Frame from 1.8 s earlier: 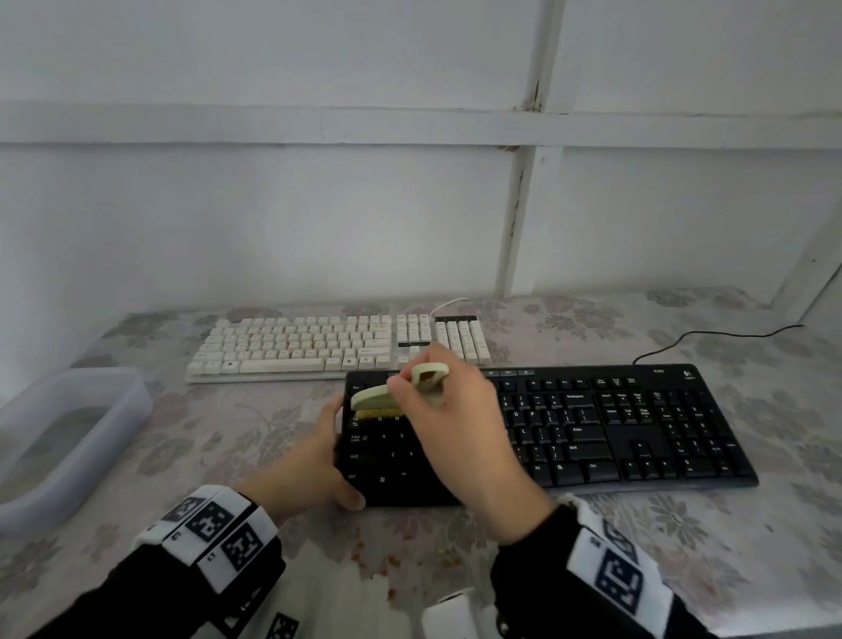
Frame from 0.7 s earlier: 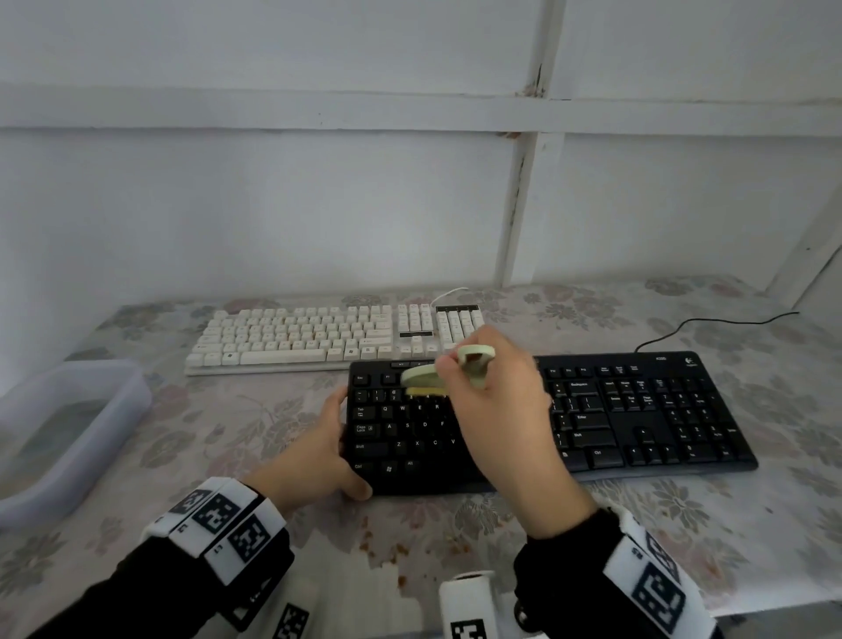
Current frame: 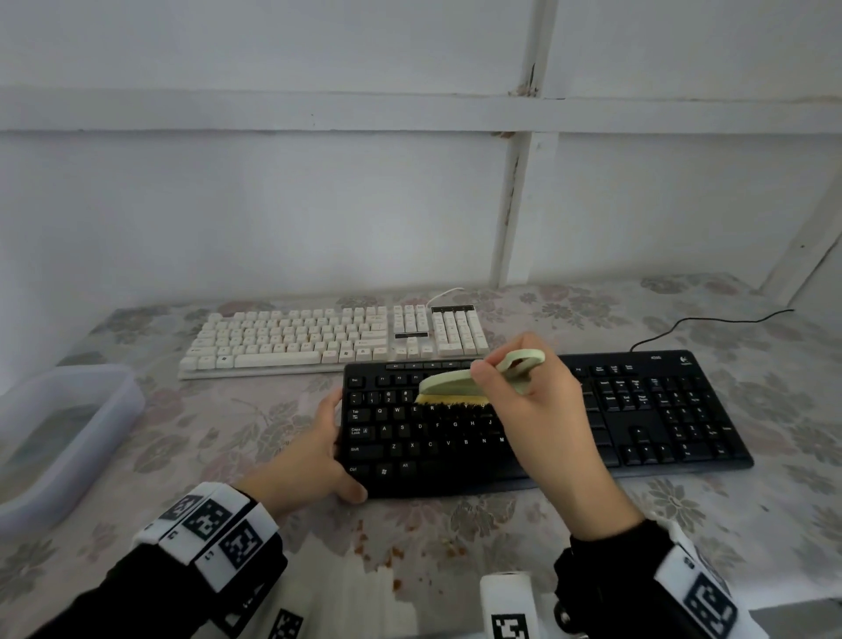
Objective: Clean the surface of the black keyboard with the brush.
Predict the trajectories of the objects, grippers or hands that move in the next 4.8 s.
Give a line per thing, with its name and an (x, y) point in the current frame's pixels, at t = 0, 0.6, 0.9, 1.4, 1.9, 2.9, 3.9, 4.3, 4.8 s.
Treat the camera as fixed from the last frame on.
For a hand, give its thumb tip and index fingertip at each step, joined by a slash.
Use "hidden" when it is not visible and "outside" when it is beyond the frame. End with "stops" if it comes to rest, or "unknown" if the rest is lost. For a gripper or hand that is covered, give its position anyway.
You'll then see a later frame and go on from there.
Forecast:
green brush with yellow bristles: (466, 382) (506, 390) (526, 385) (631, 373) (644, 383) (755, 364) (386, 409) (397, 401) (404, 409)
right hand: (476, 359)/(488, 373) (517, 374)/(527, 385) (546, 366)/(556, 378) (647, 350)/(666, 359) (661, 365)/(674, 373) (773, 341)/(797, 349) (382, 389)/(395, 395) (400, 379)/(408, 389) (406, 389)/(415, 398)

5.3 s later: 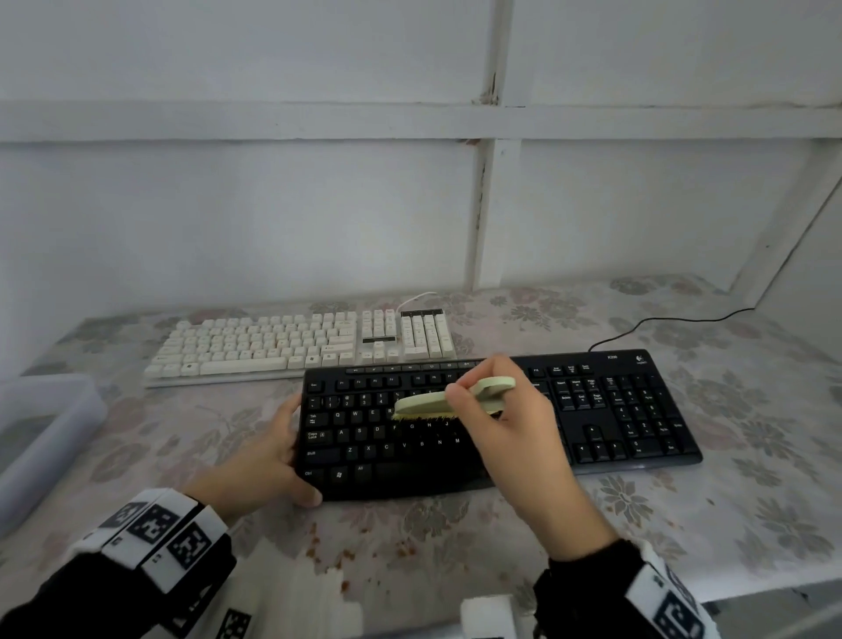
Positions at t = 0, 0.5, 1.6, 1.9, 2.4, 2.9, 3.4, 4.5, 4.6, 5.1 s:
green brush with yellow bristles: (441, 402) (486, 406) (640, 385) (664, 392) (720, 372) (334, 435) (364, 420) (481, 423) (510, 421) (572, 409)
right hand: (446, 383)/(459, 396) (496, 394)/(504, 402) (657, 370)/(667, 378) (681, 369)/(692, 378) (734, 354)/(750, 363) (334, 417)/(348, 427) (367, 403)/(375, 410) (493, 411)/(506, 420) (524, 406)/(538, 415) (583, 392)/(594, 404)

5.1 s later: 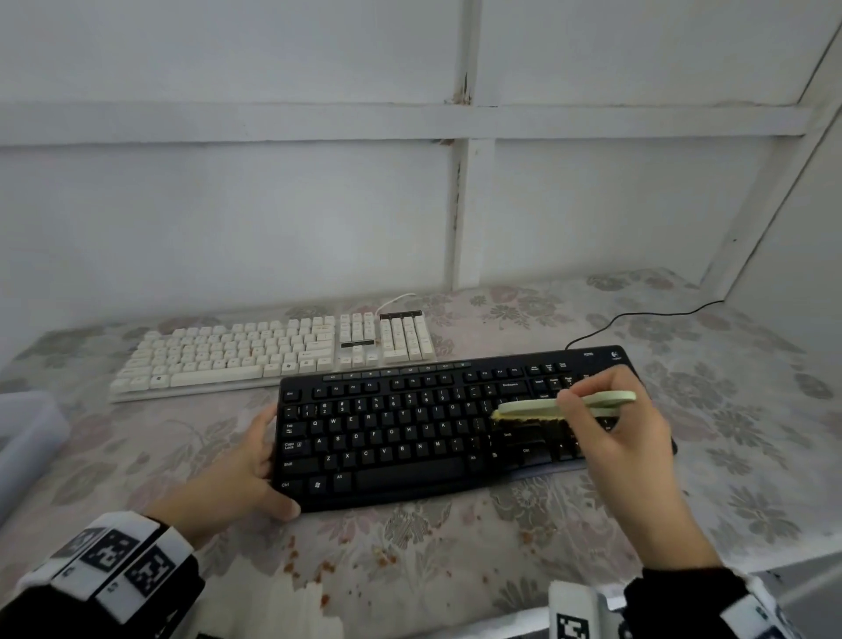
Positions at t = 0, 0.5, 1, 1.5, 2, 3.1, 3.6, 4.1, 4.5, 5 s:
green brush with yellow bristles: (549, 408) (609, 408) (640, 407) (664, 399) (322, 462) (387, 455) (412, 458) (488, 445) (518, 439) (570, 434)
right hand: (559, 391)/(570, 402) (631, 393)/(640, 401) (667, 392)/(669, 395) (679, 388)/(692, 392) (313, 453)/(324, 443) (387, 453)/(397, 442) (418, 455)/(421, 465) (486, 448)/(493, 450) (523, 437)/(529, 436) (580, 426)/(586, 433)

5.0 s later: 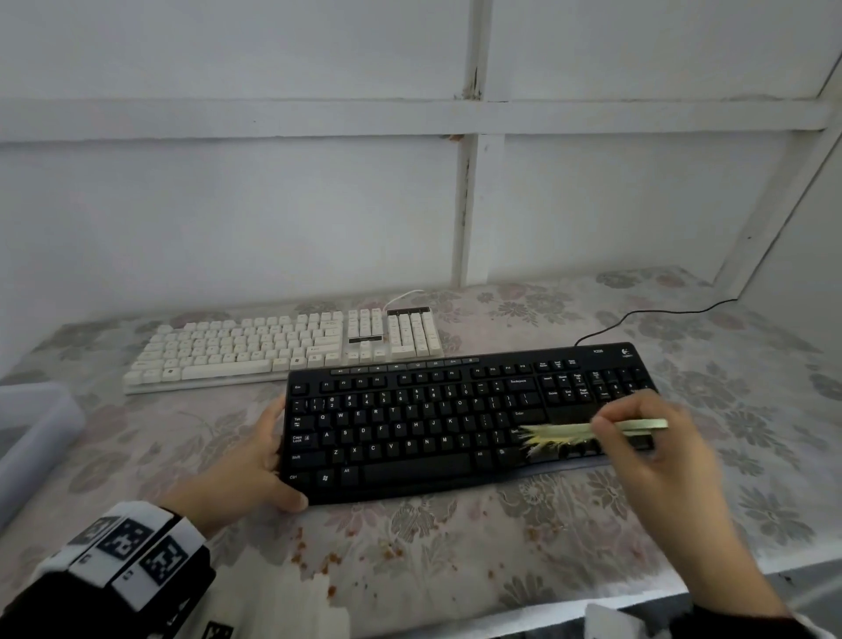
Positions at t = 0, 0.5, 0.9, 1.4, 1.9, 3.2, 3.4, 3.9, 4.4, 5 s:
green brush with yellow bristles: (578, 431) (605, 430) (626, 429) (696, 417) (349, 481) (444, 494) (476, 490) (543, 483) (626, 466) (699, 445)
right hand: (588, 423)/(594, 430) (630, 422)/(630, 423) (650, 417)/(656, 421) (725, 387)/(735, 407) (347, 504)/(348, 482) (423, 534)/(428, 516) (474, 522)/(463, 510) (569, 506)/(561, 506) (657, 481)/(658, 491) (736, 455)/(725, 454)

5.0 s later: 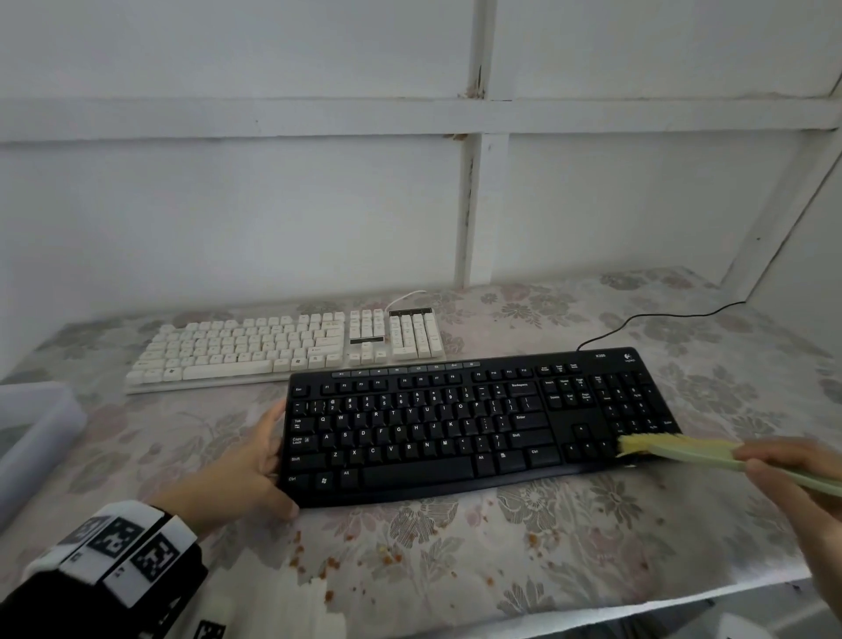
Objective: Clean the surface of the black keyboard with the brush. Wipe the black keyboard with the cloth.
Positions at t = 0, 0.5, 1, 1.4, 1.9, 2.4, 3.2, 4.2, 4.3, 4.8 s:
green brush with yellow bristles: (705, 452) (670, 429) (628, 401) (622, 411) (609, 417) (536, 403) (127, 358) outside outside outside
grey cloth: (11, 439) (11, 439) (11, 439) (11, 439) (11, 439) (11, 439) (11, 439) (11, 439) (11, 439) outside

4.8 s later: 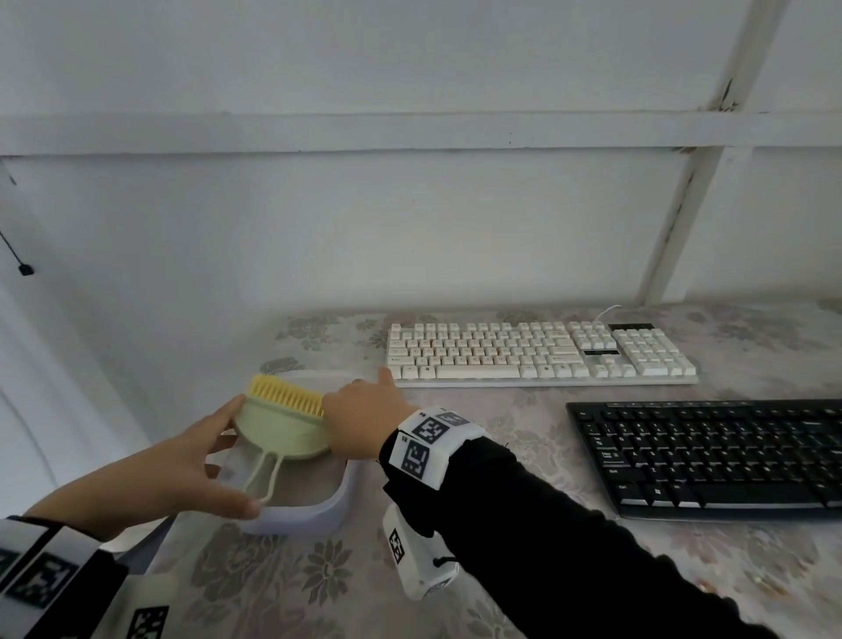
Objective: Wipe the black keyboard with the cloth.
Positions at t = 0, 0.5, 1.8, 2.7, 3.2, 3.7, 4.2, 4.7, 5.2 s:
black keyboard: (747, 457) (747, 457) (747, 457) (771, 460) (774, 458) (767, 458) (761, 460) (753, 459) (753, 461)
green brush with yellow bristles: (283, 426) (264, 420) (318, 420) stops
grey cloth: (308, 481) (299, 478) (502, 379) (679, 434) (681, 435) (670, 425) (669, 421) outside outside
left hand: (260, 523)/(258, 388) (250, 499)/(240, 378) (401, 393)/(390, 336) (668, 521)/(624, 437) (639, 521)/(649, 456) (646, 528)/(595, 446) (646, 531)/(577, 440) (645, 530)/(587, 443) (662, 535)/(588, 442)
right hand: (341, 421)/(343, 424) (339, 420)/(332, 411) (500, 324)/(479, 317) (648, 434)/(639, 390) (666, 419)/(640, 394) (650, 400)/(624, 391) (656, 400)/(619, 383) (817, 391)/(766, 389) outside

